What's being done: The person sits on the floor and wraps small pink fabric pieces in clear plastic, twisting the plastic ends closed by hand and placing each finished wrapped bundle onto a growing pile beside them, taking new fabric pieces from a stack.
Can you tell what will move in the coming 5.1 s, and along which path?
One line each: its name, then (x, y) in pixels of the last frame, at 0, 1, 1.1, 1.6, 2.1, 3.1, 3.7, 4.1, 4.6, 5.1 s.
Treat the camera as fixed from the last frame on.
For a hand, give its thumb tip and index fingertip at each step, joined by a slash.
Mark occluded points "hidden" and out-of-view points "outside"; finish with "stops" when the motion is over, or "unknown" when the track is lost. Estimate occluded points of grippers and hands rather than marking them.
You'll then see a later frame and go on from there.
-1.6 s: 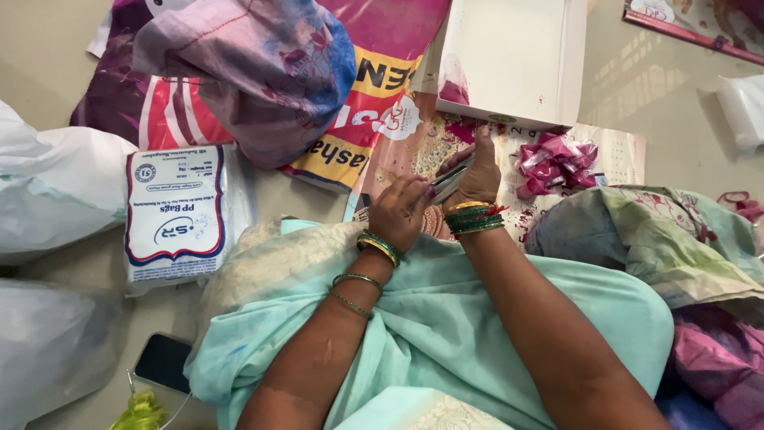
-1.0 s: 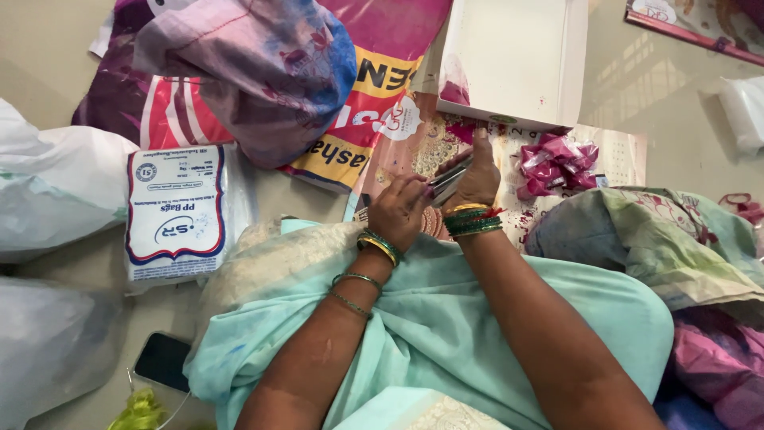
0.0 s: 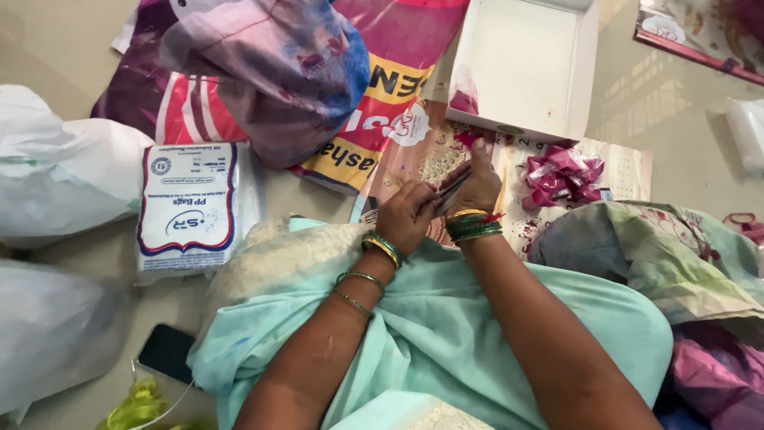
metal stapler: (454, 188) (447, 191) (448, 190) (473, 199) (454, 234) stops
small clear packet with pink contents: (434, 199) (432, 208) (430, 207) (424, 202) (421, 200) (432, 225) (428, 216) (429, 214) (426, 212) (424, 207)
left hand: (435, 201)/(433, 193) (439, 217)/(432, 202) (442, 222)/(435, 195) (431, 205)/(425, 191) (426, 200)/(422, 185) (432, 198)/(438, 208) (426, 190)/(434, 197) (430, 195)/(431, 195) (411, 184)/(427, 183) (416, 182)/(423, 182)
right hand: (484, 141)/(467, 170) (474, 144)/(463, 169) (477, 145)/(465, 169) (492, 169)/(479, 172) (450, 199)/(456, 188) (438, 188)/(437, 187) (438, 181)/(441, 175) (438, 177)/(440, 171) (437, 190)/(427, 181) (428, 185)/(425, 172)

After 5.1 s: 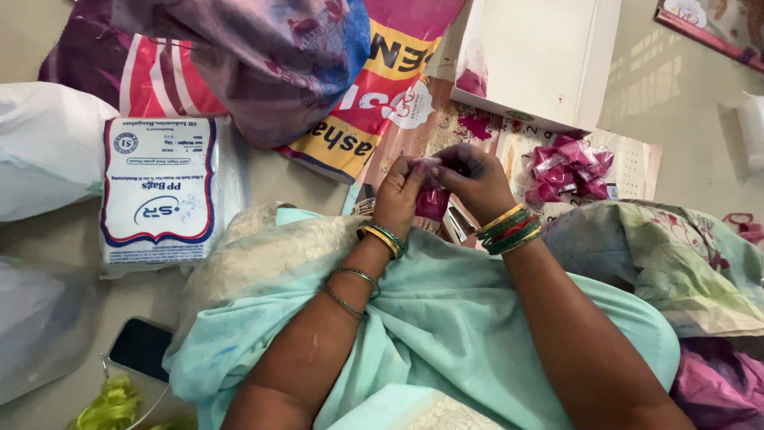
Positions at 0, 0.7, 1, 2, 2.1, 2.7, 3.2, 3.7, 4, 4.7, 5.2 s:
metal stapler: (458, 223) (458, 223) (458, 223) (458, 223) (458, 223) (458, 223) (458, 223) (458, 223) (464, 212) (484, 177) (482, 181)
small clear packet with pink contents: (431, 196) (431, 195) (430, 186) (430, 189) (430, 189) (435, 185) (434, 184) (430, 193) (430, 188) (453, 194) (452, 191)
left hand: (423, 167)/(430, 168) (423, 170)/(429, 171) (420, 165)/(425, 165) (425, 169)/(429, 168) (425, 171)/(429, 170) (429, 175)/(430, 167) (433, 176)/(433, 169) (426, 174)/(427, 171) (424, 171)/(425, 166) (445, 193)/(444, 183) (447, 191)/(445, 181)
right hand: (437, 172)/(434, 157) (444, 179)/(443, 173) (441, 169)/(439, 151) (441, 184)/(441, 176) (442, 185)/(440, 178) (445, 175)/(444, 171) (443, 180)/(446, 176) (442, 185)/(446, 181) (435, 217)/(449, 199) (532, 134)/(507, 145) (528, 133)/(498, 151)

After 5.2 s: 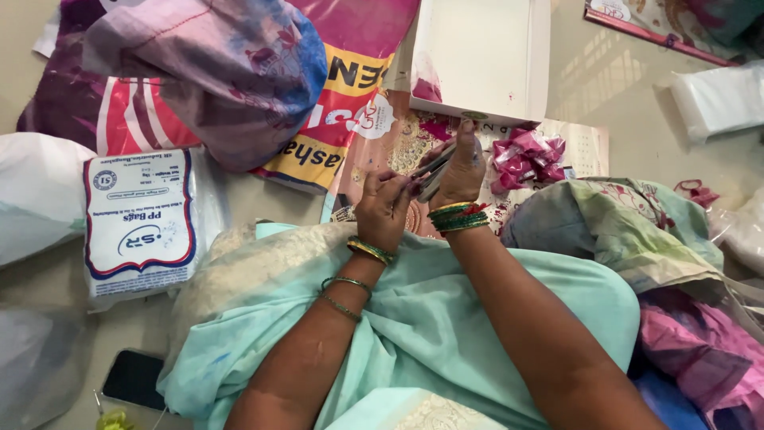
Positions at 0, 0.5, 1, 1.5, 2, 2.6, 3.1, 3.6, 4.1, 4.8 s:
metal stapler: (436, 171) (436, 173) (436, 175) (434, 176) (424, 185) (453, 161) (444, 185) (417, 227) stops
small clear packet with pink contents: (414, 186) (414, 188) (416, 186) (410, 192) (408, 199) (409, 196) (406, 200) (381, 184) (396, 188) (385, 184)
left hand: (410, 187)/(406, 178) (412, 192)/(410, 182) (411, 189)/(409, 180) (417, 196)/(413, 171) (423, 205)/(411, 189) (422, 204)/(414, 187) (406, 189)/(405, 188) (362, 172)/(365, 173) (403, 192)/(397, 182) (379, 180)/(383, 175)
right hand: (472, 124)/(451, 145) (467, 122)/(453, 150) (463, 125)/(455, 145) (467, 122)/(453, 151) (454, 127)/(443, 156) (505, 122)/(479, 135) (460, 135)/(451, 160) (413, 167)/(416, 175) (405, 175)/(402, 176) (397, 172)/(394, 174)

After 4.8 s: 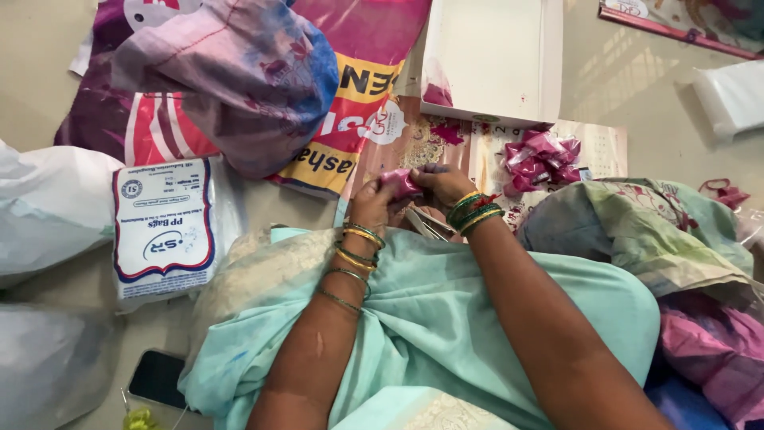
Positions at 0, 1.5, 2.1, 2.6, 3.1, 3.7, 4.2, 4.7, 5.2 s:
small clear packet with pink contents: (400, 184) (394, 187) (394, 189) (396, 185) (383, 194) (458, 138) (559, 167) hidden hidden
left hand: (394, 180)/(398, 175) (377, 177)/(382, 185) (376, 180)/(380, 187) (364, 167)/(381, 176) (336, 170)/(370, 167) (340, 168)/(362, 168) (355, 166)/(372, 175) (379, 172)/(379, 173) (386, 182)/(382, 181)
right hand: (412, 172)/(409, 174) (409, 177)/(408, 180) (409, 191)/(413, 194) (406, 186)/(404, 183) (391, 201)/(379, 185) (467, 148)/(465, 127) (573, 167)/(560, 162) (554, 132)/(544, 128) (453, 96)/(437, 76)

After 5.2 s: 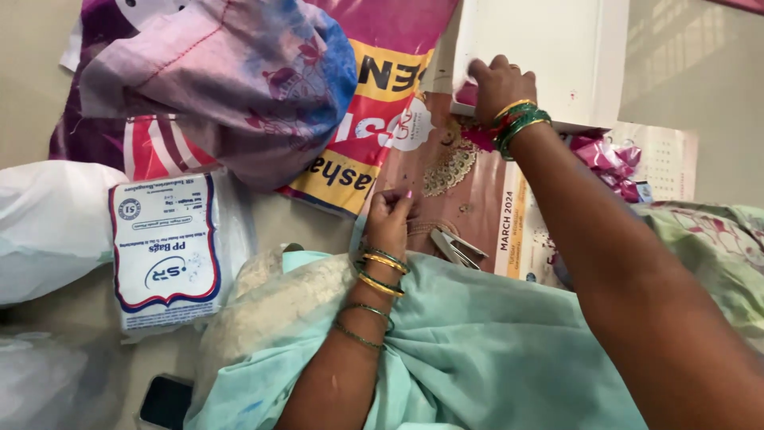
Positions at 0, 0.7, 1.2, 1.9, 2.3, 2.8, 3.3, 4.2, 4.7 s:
small clear packet with pink contents: (467, 92) (468, 215) (453, 225) (458, 222) (462, 220) (458, 204) (442, 216) (444, 208) (441, 202)
left hand: (408, 195)/(403, 193) (455, 217)/(461, 185) (447, 225)/(444, 195) (427, 202)/(427, 203) (425, 207)/(428, 210) (441, 224)/(435, 165) (450, 221)/(440, 179) (436, 209)/(438, 194) (423, 195)/(429, 190)
right hand: (489, 94)/(472, 68) (493, 194)/(496, 186) (471, 217)/(469, 205) (480, 214)/(466, 200) (488, 208)/(480, 199) (456, 202)/(453, 196) (449, 210)/(446, 205) (461, 210)/(457, 206) (463, 200)/(460, 198)

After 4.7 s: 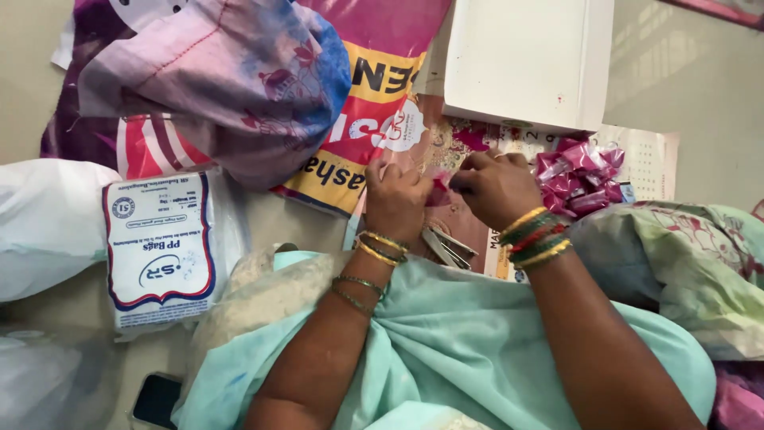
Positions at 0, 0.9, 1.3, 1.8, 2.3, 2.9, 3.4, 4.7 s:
small clear packet with pink contents: (438, 191) (429, 179) (437, 191) (442, 192) (448, 170) (451, 170) (451, 170) (444, 183)
left hand: (420, 186)/(427, 181) (419, 163)/(418, 145) (446, 215)/(450, 183) (454, 218)/(458, 182) (465, 190)/(426, 141) (460, 188)/(437, 158) (449, 184)/(440, 165) (428, 169)/(428, 175)
right hand: (459, 190)/(456, 189) (460, 177)/(458, 171) (472, 176)/(470, 171) (484, 193)/(482, 185) (494, 165)/(501, 148) (474, 184)/(476, 163) (463, 184)/(466, 165) (450, 180)/(457, 172)

